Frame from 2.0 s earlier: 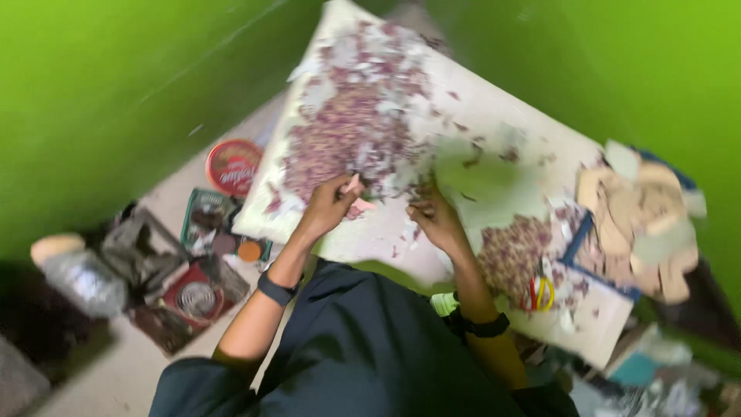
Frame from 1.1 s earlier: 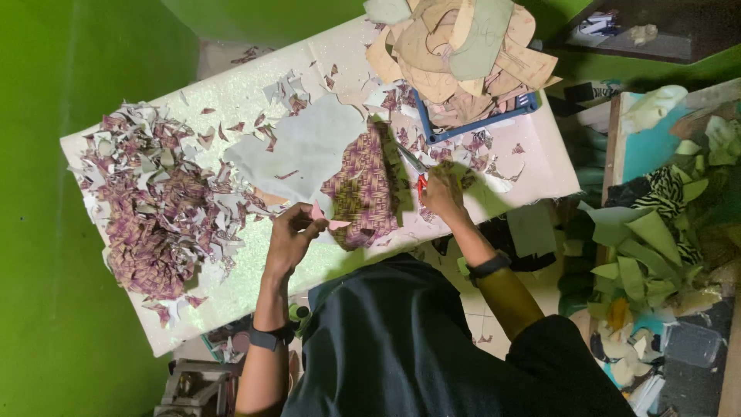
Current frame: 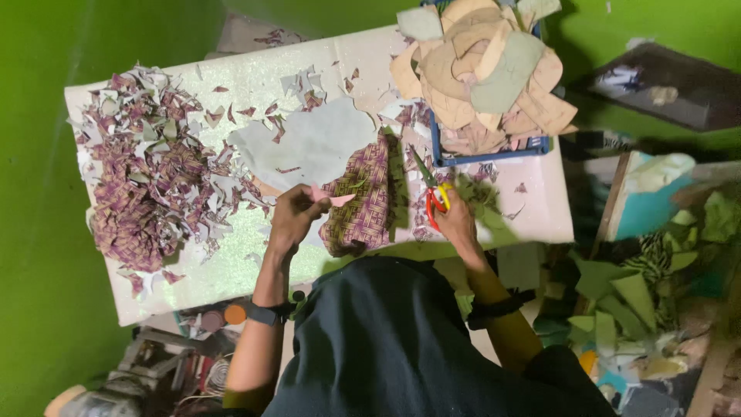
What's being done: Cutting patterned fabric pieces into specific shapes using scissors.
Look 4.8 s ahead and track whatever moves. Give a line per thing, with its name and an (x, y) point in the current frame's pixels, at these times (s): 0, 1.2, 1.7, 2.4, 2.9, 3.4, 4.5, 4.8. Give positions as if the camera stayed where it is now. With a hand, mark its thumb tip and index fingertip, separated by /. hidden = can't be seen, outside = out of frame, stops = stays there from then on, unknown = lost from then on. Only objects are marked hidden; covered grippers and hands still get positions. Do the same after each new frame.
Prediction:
red and yellow handled scissors: (433, 189) (409, 184) (425, 137) (407, 134) (413, 166) (413, 155) (361, 171) (353, 174)
pink paper template: (330, 198) (358, 193) (384, 160) (382, 159) (388, 165) (405, 182) (374, 204) (371, 207)
purple patterned fabric sheet: (351, 188) (364, 195) (293, 119) (310, 134) (309, 156) (308, 159) (318, 169) (314, 169)
left hand: (327, 202)/(323, 199) (364, 199)/(350, 196) (244, 101)/(238, 80) (343, 152)/(348, 157) (303, 143)/(339, 143) (329, 172)/(320, 163) (353, 198)/(344, 191) (354, 198)/(348, 190)
right hand: (436, 204)/(445, 188) (399, 205)/(405, 181) (398, 175)/(410, 152) (372, 161)/(391, 132) (387, 160)/(407, 145) (433, 184)/(434, 151) (382, 176)/(379, 150) (375, 177)/(373, 147)

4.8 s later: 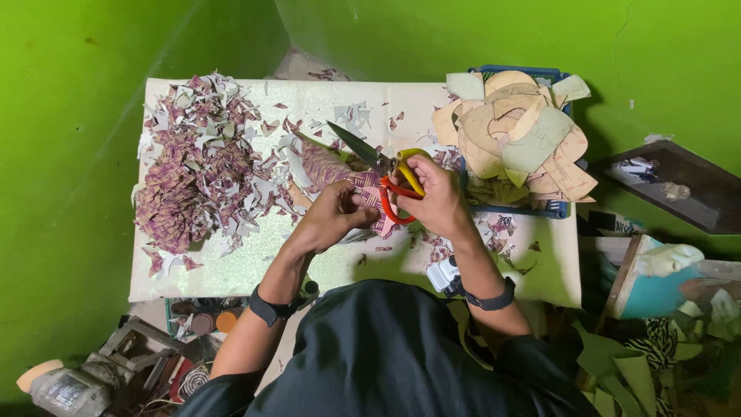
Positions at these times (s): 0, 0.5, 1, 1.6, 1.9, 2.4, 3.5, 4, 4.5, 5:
red and yellow handled scissors: (387, 168) (385, 166) (389, 162) (422, 148) (419, 151) (416, 153) (408, 151) (391, 160) (367, 175) (359, 182)
pink paper template: (386, 222) (372, 185) (377, 198) (369, 172) (368, 178) (367, 174) (348, 171) (329, 183) (300, 188) (293, 186)
purple patterned fabric sheet: (343, 180) (338, 177) (338, 170) (341, 168) (342, 169) (343, 167) (333, 167) (311, 175) (282, 178) (268, 179)
left hand: (372, 211)/(369, 204) (379, 217)/(364, 204) (364, 192)/(364, 193) (360, 179)/(352, 181) (363, 179)/(357, 180) (365, 183)/(350, 181) (342, 185)/(336, 175) (325, 187)/(316, 180) (301, 196)/(293, 184) (294, 208)/(285, 192)
right hand: (394, 197)/(398, 170) (388, 195)/(396, 167) (392, 194)/(395, 174) (387, 172)/(409, 164) (389, 179)/(409, 164) (387, 176)/(406, 166) (371, 176)/(393, 170) (350, 197)/(371, 177) (327, 199)/(350, 192) (315, 201)/(338, 198)

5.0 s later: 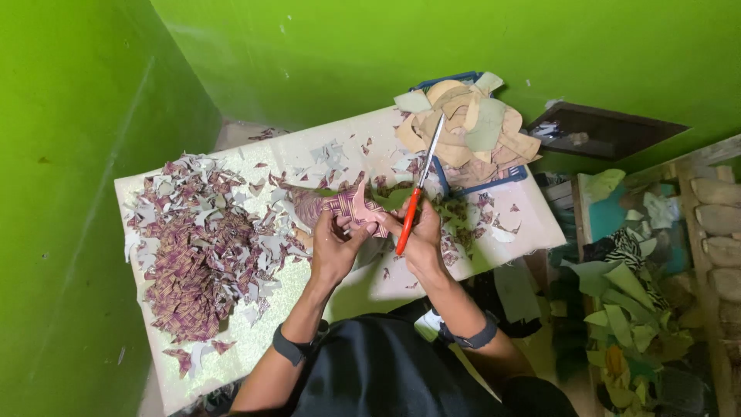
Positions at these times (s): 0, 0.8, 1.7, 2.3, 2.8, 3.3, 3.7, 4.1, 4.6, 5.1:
red and yellow handled scissors: (418, 189) (420, 187) (428, 177) (453, 191) (429, 265) (411, 263) (415, 266) (411, 267) (413, 263) (410, 255)
pink paper template: (362, 208) (359, 210) (365, 203) (356, 199) (344, 196) (354, 212) (358, 222) (354, 220) (360, 218) (371, 221)
purple patterned fabric sheet: (338, 208) (343, 206) (331, 196) (340, 193) (349, 188) (353, 201) (355, 208) (353, 206) (356, 205) (361, 209)
left hand: (372, 226)/(358, 214) (364, 218)/(354, 213) (370, 211)/(352, 205) (362, 206)/(344, 206) (351, 204)/(333, 188) (357, 222)/(338, 211) (361, 233)/(339, 224) (358, 230)/(336, 220) (366, 231)/(346, 215) (379, 232)/(357, 220)
right hand: (382, 217)/(403, 208) (385, 218)/(399, 204) (389, 215)/(411, 191) (413, 219)/(429, 209) (448, 269)/(449, 276) (421, 263)/(413, 277) (494, 304)/(433, 271) (442, 285)/(424, 282) (415, 284)/(433, 289) (419, 276)/(421, 283)

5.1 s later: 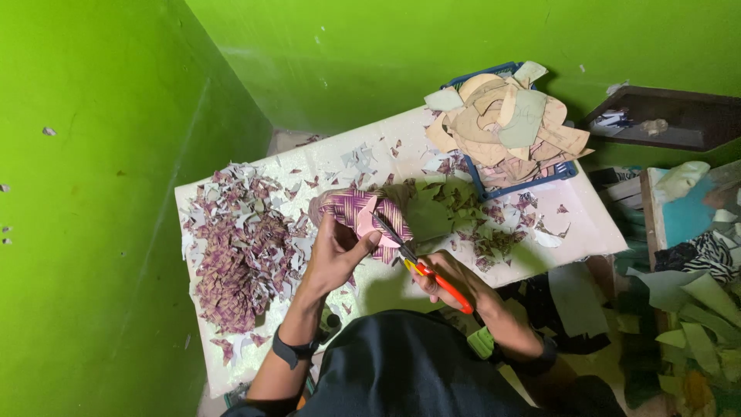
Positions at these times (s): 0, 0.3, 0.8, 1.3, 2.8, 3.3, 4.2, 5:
pink paper template: (369, 225) (367, 221) (369, 221) (370, 218) (375, 226) (376, 226) (369, 228) (350, 245)
purple patterned fabric sheet: (359, 213) (357, 211) (353, 213) (352, 212) (357, 215) (358, 214) (353, 212) (344, 222)
left hand: (377, 235)/(356, 225) (377, 232)/(358, 215) (379, 231)/(357, 220) (379, 229)/(356, 223) (383, 238)/(359, 225) (384, 237)/(357, 219) (374, 242)/(354, 210) (343, 265)/(353, 225)
right hand: (420, 279)/(426, 286) (411, 277)/(421, 281) (412, 278)/(412, 284) (407, 279)/(407, 283) (422, 267)/(408, 287) (427, 266)/(416, 296) (436, 269)/(427, 290) (450, 285)/(438, 293)

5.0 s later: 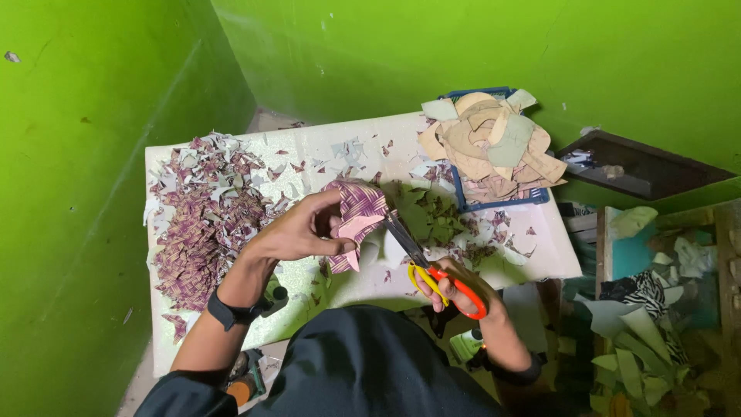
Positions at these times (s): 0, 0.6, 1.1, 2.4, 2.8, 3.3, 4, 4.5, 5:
red and yellow handled scissors: (420, 263) (420, 269) (424, 267) (406, 265) (447, 212) (450, 211) (439, 213) stops
pink paper template: (355, 231) (363, 249) (360, 248) (374, 256) (373, 210) (385, 202) (387, 225) (395, 235) (374, 206)
small patterned fabric cutout: hidden hidden hidden hidden (377, 204) (383, 199) (379, 215) (391, 225) (368, 199)
left hand: (345, 250)/(361, 211) (351, 264)/(358, 237) (348, 266)/(371, 235) (360, 265)/(380, 253) (366, 233)/(392, 185) (388, 218)/(352, 166) (369, 226)/(359, 181) (387, 243)/(388, 233) (374, 214)/(372, 201)
right hand: (451, 287)/(432, 294) (450, 288)/(430, 289) (463, 290)/(437, 290) (444, 283)/(422, 289) (447, 242)/(432, 245) (399, 233)/(419, 229) (405, 231)/(423, 222) (401, 222)/(422, 218) (408, 228)/(427, 225)

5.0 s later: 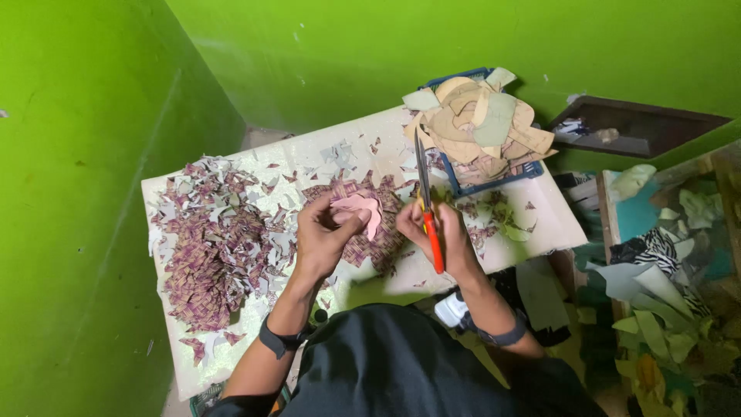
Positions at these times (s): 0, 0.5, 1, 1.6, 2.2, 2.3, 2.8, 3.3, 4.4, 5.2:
red and yellow handled scissors: (427, 208) (414, 249) (406, 249) (429, 224) (424, 232) (419, 241) (406, 260) (404, 262) (404, 259) (404, 256)
pink paper template: (366, 208) (361, 200) (371, 211) (373, 228) (370, 223) stops
small patterned fabric cutout: (359, 203) (341, 191) (353, 202) (367, 211) (372, 212) (367, 209) (371, 210) (368, 213) (369, 207) (370, 206)
left hand: (367, 217)/(363, 204) (360, 205)/(354, 187) (370, 216)/(364, 197) (373, 234)/(371, 216) (371, 228)/(371, 215) (366, 223)/(365, 213) (374, 230)/(366, 222) (372, 231)/(362, 224) (375, 226)/(364, 218) (369, 231)/(359, 223)
right hand: (402, 226)/(420, 220) (409, 267)/(410, 263) (404, 263)/(401, 260) (403, 244)/(412, 241) (398, 246)/(413, 242) (405, 255)/(415, 251) (406, 281)/(406, 280) (405, 279)/(406, 270) (402, 271)/(408, 283) (405, 278)/(418, 281)

